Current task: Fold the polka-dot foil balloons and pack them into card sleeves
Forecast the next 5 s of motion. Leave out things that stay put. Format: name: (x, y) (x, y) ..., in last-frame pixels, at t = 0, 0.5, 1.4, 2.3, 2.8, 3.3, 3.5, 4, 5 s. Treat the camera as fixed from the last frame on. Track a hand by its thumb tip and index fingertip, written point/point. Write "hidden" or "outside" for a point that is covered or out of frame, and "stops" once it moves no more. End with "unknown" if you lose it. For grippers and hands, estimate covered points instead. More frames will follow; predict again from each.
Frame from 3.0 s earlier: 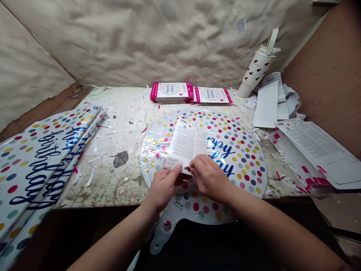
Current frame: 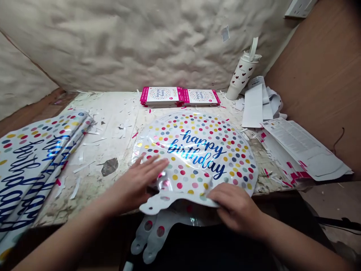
polka-dot foil balloon: (196, 157) (196, 165) (194, 136) (191, 137) (183, 134) (173, 135) (175, 134) (175, 132) (194, 173)
left hand: (148, 187)/(163, 165) (146, 172)/(159, 167) (185, 168)/(186, 153) (206, 174)/(202, 154) (206, 175)/(201, 154) (202, 172)/(201, 159) (178, 176)/(177, 177) (151, 155)/(150, 159) (183, 144)/(190, 137)
right hand: (223, 205)/(207, 197) (245, 175)/(234, 168) (206, 143)/(206, 133) (218, 148)/(232, 139) (190, 141)/(201, 128) (169, 151)/(170, 154) (167, 151)/(168, 152) (165, 154)/(164, 142) (212, 181)/(205, 182)

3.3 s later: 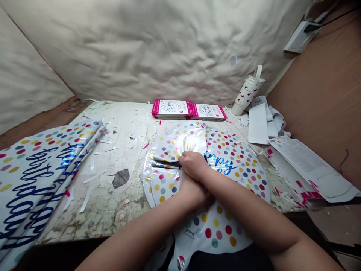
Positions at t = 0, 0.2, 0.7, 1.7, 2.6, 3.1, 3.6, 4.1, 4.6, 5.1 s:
polka-dot foil balloon: (183, 147) (184, 145) (187, 143) (211, 187) (210, 183) (208, 183) (207, 182) (203, 168) (198, 164) (198, 165)
left hand: (216, 187)/(213, 173) (193, 191)/(191, 191) (168, 167)/(166, 171) (198, 157)/(204, 150) (197, 139)/(195, 139) (200, 150)/(209, 141) (225, 171)/(232, 162) (193, 163)/(200, 154) (211, 197)/(207, 173) (193, 185)/(187, 164)
right hand: (183, 163)/(183, 166) (180, 163)/(181, 164) (178, 166)/(176, 153) (227, 197)/(220, 198) (228, 199)/(222, 200) (226, 194)/(221, 197) (234, 196)/(226, 195) (230, 166)/(229, 171) (222, 170)/(223, 160) (227, 174)/(219, 169)

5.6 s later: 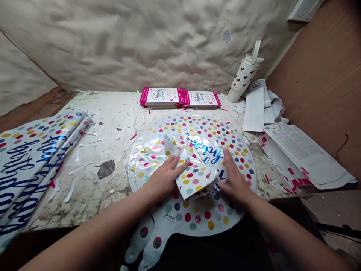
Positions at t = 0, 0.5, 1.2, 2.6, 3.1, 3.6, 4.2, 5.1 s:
polka-dot foil balloon: (192, 169) (192, 175) (182, 153) (189, 190) (240, 152) (231, 165) (223, 161) (204, 141)
pink and white card sleeve: (307, 154) (307, 154) (307, 154) (307, 154) (193, 177) (184, 183) (183, 185) (197, 159)
left hand: (180, 178)/(187, 162) (175, 180)/(180, 180) (166, 153)/(165, 156) (185, 185)/(190, 184) (194, 180)/(196, 178) (212, 171)/(213, 168) (216, 172)/(213, 171) unknown
right hand: (214, 179)/(226, 151) (203, 180)/(196, 178) (186, 159)/(184, 147) (204, 193)/(192, 180) (245, 154)/(244, 151) (233, 165)/(231, 163) (222, 158)/(225, 156) (220, 157)/(218, 141)

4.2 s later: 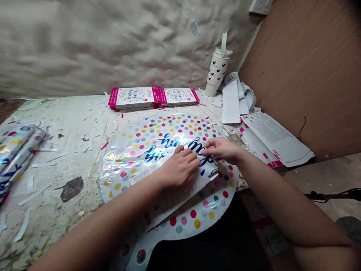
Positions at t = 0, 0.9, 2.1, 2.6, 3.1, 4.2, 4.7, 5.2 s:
polka-dot foil balloon: (203, 158) (176, 142) hidden hidden hidden hidden hidden hidden
pink and white card sleeve: (169, 188) (180, 159) (186, 193) (167, 166) (164, 164) (166, 157) (168, 160) (190, 145)
right hand: (202, 156)/(204, 153) (193, 157)/(192, 140) (173, 177)/(172, 182) (215, 180)/(213, 162) (185, 178)/(172, 173) (176, 180)/(168, 172) (167, 178)/(160, 176) (206, 141)/(202, 139)

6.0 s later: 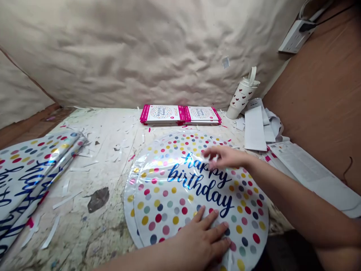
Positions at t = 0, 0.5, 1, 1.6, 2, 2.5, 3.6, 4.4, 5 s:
polka-dot foil balloon: (200, 188) (203, 190) (202, 190) (202, 185) (200, 195) (199, 168) (196, 162) (173, 156) (174, 154)
left hand: (222, 270)/(232, 240) outside (224, 256)/(207, 246) (144, 261)/(156, 226) (158, 238)/(176, 234) unknown
right hand: (215, 167)/(208, 155) outside/(233, 249) (222, 257)/(214, 248) (236, 223)/(234, 231) (263, 225)/(243, 204) (255, 174)/(252, 179) (219, 190)/(222, 169) (150, 201)/(154, 180) (165, 182)/(164, 176)

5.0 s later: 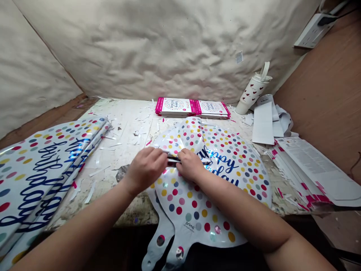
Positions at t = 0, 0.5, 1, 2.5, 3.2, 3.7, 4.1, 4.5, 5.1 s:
polka-dot foil balloon: (186, 141) (250, 91) (196, 180) (200, 177) (202, 176) (199, 168) (190, 164) (187, 163) (191, 162)
left hand: (168, 163)/(165, 167) (176, 182)/(172, 159) (161, 145)/(161, 152) (194, 160)/(191, 146) (217, 166)/(221, 154) unknown
right hand: (178, 163)/(177, 158) (252, 114)/(252, 117) (218, 192)/(209, 189) (219, 153)/(219, 149) (228, 182)/(218, 177) (229, 185)/(223, 189) (215, 151)/(217, 160) (214, 150)/(215, 155) (219, 174)/(210, 166)

